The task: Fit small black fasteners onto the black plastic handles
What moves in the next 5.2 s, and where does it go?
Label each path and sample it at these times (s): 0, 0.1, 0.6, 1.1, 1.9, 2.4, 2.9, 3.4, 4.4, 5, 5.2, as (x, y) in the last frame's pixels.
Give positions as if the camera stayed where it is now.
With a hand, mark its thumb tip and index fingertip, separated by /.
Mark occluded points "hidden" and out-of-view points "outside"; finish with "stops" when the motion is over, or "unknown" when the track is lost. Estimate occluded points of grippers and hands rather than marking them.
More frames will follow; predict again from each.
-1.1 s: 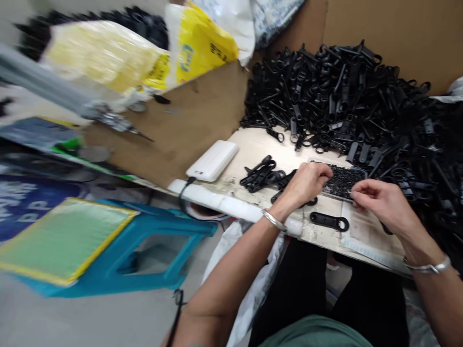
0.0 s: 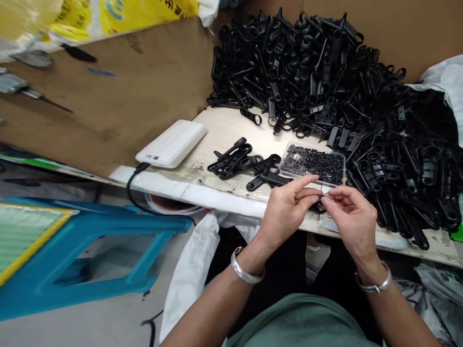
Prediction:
small black fastener: (321, 196) (321, 196) (320, 199) (336, 201) (330, 208) (330, 207) (325, 208) hidden hidden hidden hidden
left hand: (318, 198)/(319, 178) (315, 198)/(321, 179) (315, 200)/(322, 188) (304, 203)/(310, 198) (309, 213)/(314, 209) (309, 213)/(313, 211) (309, 212)/(314, 211) (306, 210)/(315, 208) (306, 211)/(314, 211) (309, 212)/(312, 217) (308, 211)/(311, 218)
right hand: (323, 198)/(327, 196) (324, 199)/(326, 198) (324, 203)/(323, 199) (338, 202)/(339, 201) (336, 210)/(331, 214) (336, 209)/(333, 213) (331, 210)/(325, 215) (330, 214)/(320, 223) (329, 208)/(325, 208) (325, 206)/(330, 219) (332, 209)/(329, 218)

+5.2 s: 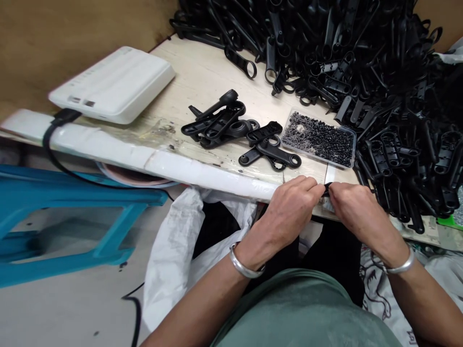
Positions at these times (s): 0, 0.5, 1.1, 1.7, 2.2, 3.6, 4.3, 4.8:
black plastic handle with ring end: (323, 191) (320, 188) (321, 189) (329, 189) (334, 190) (381, 154) hidden hidden
black plastic handle with ring end: (279, 154) (279, 154) (279, 154) (279, 154) (279, 154) (279, 154) (291, 149) (313, 178)
left hand: (314, 194)/(316, 201) (312, 193)/(315, 203) (311, 196)/(322, 198) (310, 196)/(327, 201) (325, 200)/(336, 203) (278, 153)/(282, 158) (280, 146)/(289, 148) (305, 181)/(304, 185)
right hand: (338, 193)/(334, 202) (336, 197)/(326, 201) (336, 192)/(327, 196) (345, 190)/(340, 180) (349, 193)/(344, 181) (386, 150)/(373, 141) (307, 159)/(296, 158) (331, 177)/(328, 191)

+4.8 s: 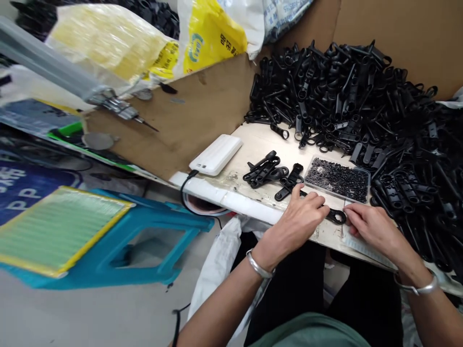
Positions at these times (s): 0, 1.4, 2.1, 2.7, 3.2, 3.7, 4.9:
small black fastener: hidden hidden hidden (342, 193) (339, 197) (343, 200) (348, 213)
left hand: (322, 214)/(322, 218) (317, 175)/(328, 171) (324, 182)/(328, 175) (341, 192)/(337, 185) (343, 195)/(339, 189) (340, 203)/(339, 182) (346, 216)/(345, 205)
right hand: (346, 211)/(345, 224) (349, 186)/(348, 191) (351, 183)/(346, 187) (343, 194)/(342, 192) (343, 200)/(337, 201) (344, 202)/(343, 205) (353, 214)/(349, 210)

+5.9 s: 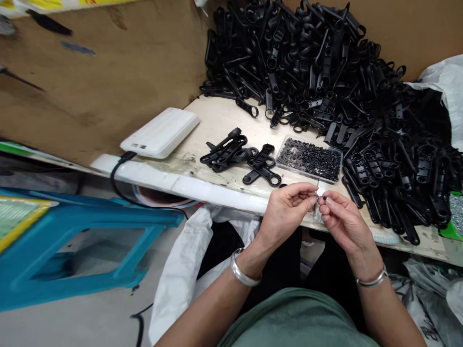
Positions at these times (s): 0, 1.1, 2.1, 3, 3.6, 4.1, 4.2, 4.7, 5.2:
black plastic handle with ring end: (297, 192) (297, 192) (297, 192) (297, 192) (311, 202) stops
small black fastener: (323, 198) (329, 202) (322, 202) (320, 207) (333, 207) (328, 208) stops
left hand: (320, 200)/(319, 191) (320, 202)/(320, 194) (321, 206)/(323, 198) (312, 209)/(320, 204) (303, 206)/(311, 204) (304, 209)/(314, 207) (306, 210)/(316, 206) (308, 208)/(320, 203) (308, 209)/(321, 206)
right hand: (325, 202)/(324, 197) (330, 205)/(331, 200) (322, 207)/(326, 202) (327, 209)/(322, 213) (338, 208)/(333, 212) (331, 210)/(326, 213) (331, 210)/(326, 213) (330, 211)/(326, 213) (330, 212)/(326, 216)

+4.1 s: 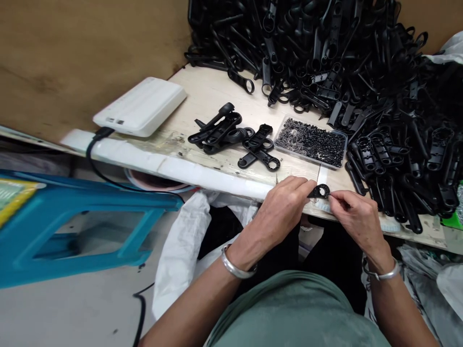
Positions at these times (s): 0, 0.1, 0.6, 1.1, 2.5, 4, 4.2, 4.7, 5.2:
left hand: (304, 196)/(315, 194) (306, 196)/(317, 193) (308, 195)/(322, 189) (309, 195)/(322, 192) (307, 195)/(320, 182) (308, 197)/(318, 188) (307, 196)/(319, 189) (307, 194)/(319, 190) (308, 197)/(316, 187)
right hand: (333, 197)/(327, 200) (333, 197)/(328, 200) (332, 198)/(327, 201) (332, 199)/(327, 204) (331, 200)/(326, 203) (324, 194)/(325, 208) stops

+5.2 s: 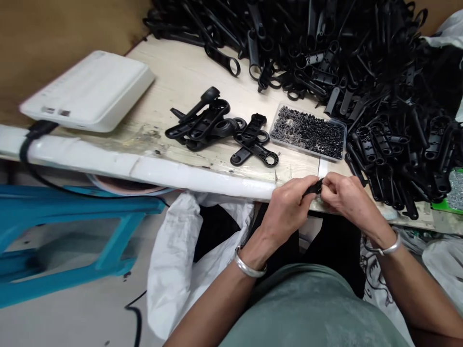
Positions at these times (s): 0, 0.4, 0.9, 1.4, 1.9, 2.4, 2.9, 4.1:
black plastic handle with ring end: (313, 188) (321, 188) (325, 192) (337, 185) (386, 137) (372, 150) hidden hidden
black plastic handle with ring end: (260, 150) (260, 150) (260, 150) (260, 150) (260, 150) (260, 150) (262, 154) (304, 174)
left hand: (311, 192)/(320, 181) (319, 192)/(329, 182) (325, 196)/(335, 187) (331, 200)/(338, 185) (252, 149)/(265, 149) (267, 153)/(265, 159) (264, 154)/(269, 159) (324, 214)/(337, 216)
right hand: (324, 188)/(322, 195) (334, 191)/(332, 179) (333, 190)/(344, 176) (344, 181)/(346, 168) (395, 135)/(384, 127) (379, 148)/(369, 140) (286, 155)/(277, 159) (328, 210)/(328, 222)

